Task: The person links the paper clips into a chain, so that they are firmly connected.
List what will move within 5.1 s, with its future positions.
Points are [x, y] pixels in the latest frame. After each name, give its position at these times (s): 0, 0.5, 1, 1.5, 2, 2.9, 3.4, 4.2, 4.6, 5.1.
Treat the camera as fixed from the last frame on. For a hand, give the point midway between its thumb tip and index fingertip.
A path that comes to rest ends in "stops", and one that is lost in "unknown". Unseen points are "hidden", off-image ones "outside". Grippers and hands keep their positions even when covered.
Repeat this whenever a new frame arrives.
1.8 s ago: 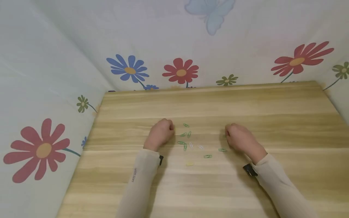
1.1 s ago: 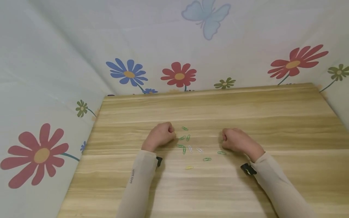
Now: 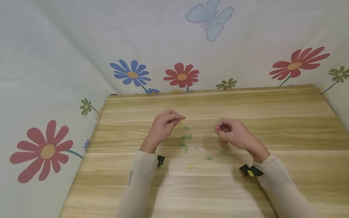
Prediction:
yellow paper clip: [185, 124] [192, 120] [192, 121] [193, 122] [192, 122] [193, 123] [193, 123] [200, 124] stops
green paper clip: [216, 132] [195, 123] [195, 124] [195, 125] [195, 127] [195, 128] [196, 129] hidden hidden hidden
left hand: [179, 118] [187, 111] [187, 113] [187, 114] [185, 113] [188, 116] [189, 116] [196, 124] [200, 127] [195, 127]
right hand: [212, 132] [195, 122] [196, 124] [196, 124] [195, 126] [190, 126] [191, 129] [195, 121] [201, 121] [201, 120]

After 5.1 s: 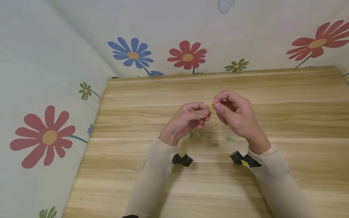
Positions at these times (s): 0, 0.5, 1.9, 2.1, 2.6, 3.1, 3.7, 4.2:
yellow paper clip: [210, 108] [176, 90] [182, 91] [181, 91] [184, 92] [184, 92] [195, 98] [196, 102]
green paper clip: hidden hidden [185, 100] [184, 101] [186, 101] [186, 101] [192, 108] [193, 111]
white paper clip: [207, 135] [207, 135] [198, 106] [193, 99] [195, 97] [195, 96] [202, 93] [201, 97]
left hand: [203, 113] [174, 96] [178, 98] [177, 98] [180, 98] [180, 98] [187, 103] [187, 106]
right hand: [210, 105] [209, 120] [198, 105] [192, 102] [191, 103] [192, 101] [199, 97] [200, 98]

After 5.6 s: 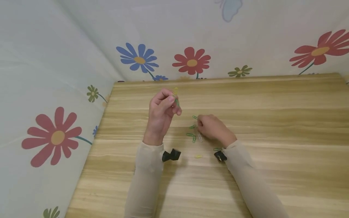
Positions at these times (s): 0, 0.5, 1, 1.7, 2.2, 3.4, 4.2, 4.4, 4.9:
yellow paper clip: [176, 91] [176, 90] [183, 93] [190, 100] [185, 97] [169, 90] [170, 91] [170, 91] [175, 93]
green paper clip: [177, 102] [180, 102] [187, 104] [192, 108] [187, 104] [169, 99] [170, 100] [171, 100] [175, 103]
green paper clip: hidden [194, 112] [191, 114] [194, 112] [193, 108] [173, 104] [173, 104] [174, 104] [178, 107]
green paper clip: [195, 117] [195, 117] [195, 117] [195, 117] [195, 117] hidden hidden hidden [202, 105]
left hand: [171, 100] [173, 99] [181, 101] [186, 105] [181, 101] [163, 96] [164, 97] [164, 97] [169, 99]
right hand: [194, 126] [191, 110] [193, 111] [198, 111] [199, 111] [191, 116] [191, 120] [191, 120] [196, 104]

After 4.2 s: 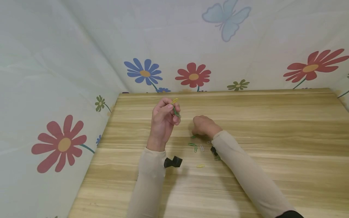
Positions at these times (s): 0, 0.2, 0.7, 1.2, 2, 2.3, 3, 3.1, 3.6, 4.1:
yellow paper clip: [174, 101] [175, 101] [179, 104] [187, 111] [198, 113] [200, 116] [205, 119] [206, 121] [212, 129] [206, 134]
green paper clip: [174, 110] [175, 110] [179, 112] [186, 110] [196, 120] hidden hidden hidden hidden hidden
green paper clip: [177, 114] [178, 114] [181, 116] [190, 116] [197, 124] [198, 125] [203, 128] hidden hidden hidden
green paper clip: hidden hidden [204, 115] [207, 116] [206, 114] [206, 114] [212, 119] [213, 118] [213, 123] [210, 125]
left hand: [169, 107] [169, 107] [174, 109] [182, 110] [191, 114] [193, 117] [197, 121] [199, 123] [206, 125] [204, 131]
right hand: [192, 130] [192, 130] [198, 114] [204, 115] [204, 111] [203, 112] [207, 117] [210, 115] [206, 115] [204, 119]

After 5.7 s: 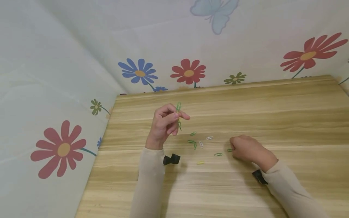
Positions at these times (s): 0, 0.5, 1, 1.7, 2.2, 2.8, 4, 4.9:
yellow paper clip: [178, 118] [181, 120] [194, 125] [193, 127] [193, 129] [209, 134] [171, 121] hidden
green paper clip: [179, 124] [182, 126] [194, 132] [195, 134] [193, 135] hidden [172, 127] hidden
green paper clip: [181, 128] [182, 130] [195, 136] hidden hidden hidden [174, 129] hidden
green paper clip: [178, 107] [183, 108] [199, 115] [200, 118] [202, 119] [209, 128] [170, 114] hidden
green paper clip: [231, 150] [225, 133] [214, 114] [206, 115] [210, 116] [212, 124] [168, 104] [163, 100]
left hand: [174, 116] [178, 115] [192, 121] [192, 123] [193, 124] [206, 129] [168, 111] [164, 105]
right hand: [230, 150] [224, 135] [211, 117] [205, 117] [213, 115] [212, 121] [205, 122] [204, 137]

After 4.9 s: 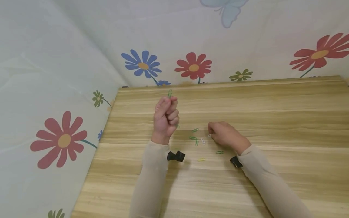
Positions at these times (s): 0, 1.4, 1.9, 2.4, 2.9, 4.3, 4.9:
white paper clip: hidden [220, 107] [218, 109] [216, 109] [212, 112] [217, 118] [203, 114]
green paper clip: [170, 94] [202, 107] [211, 114] [211, 114] [208, 114] [210, 123] [196, 124]
left hand: [168, 100] [197, 113] [205, 120] [205, 120] [204, 118] [208, 119] [196, 119]
right hand: [206, 134] [214, 110] [214, 112] [213, 112] [211, 114] [216, 117] [212, 114]

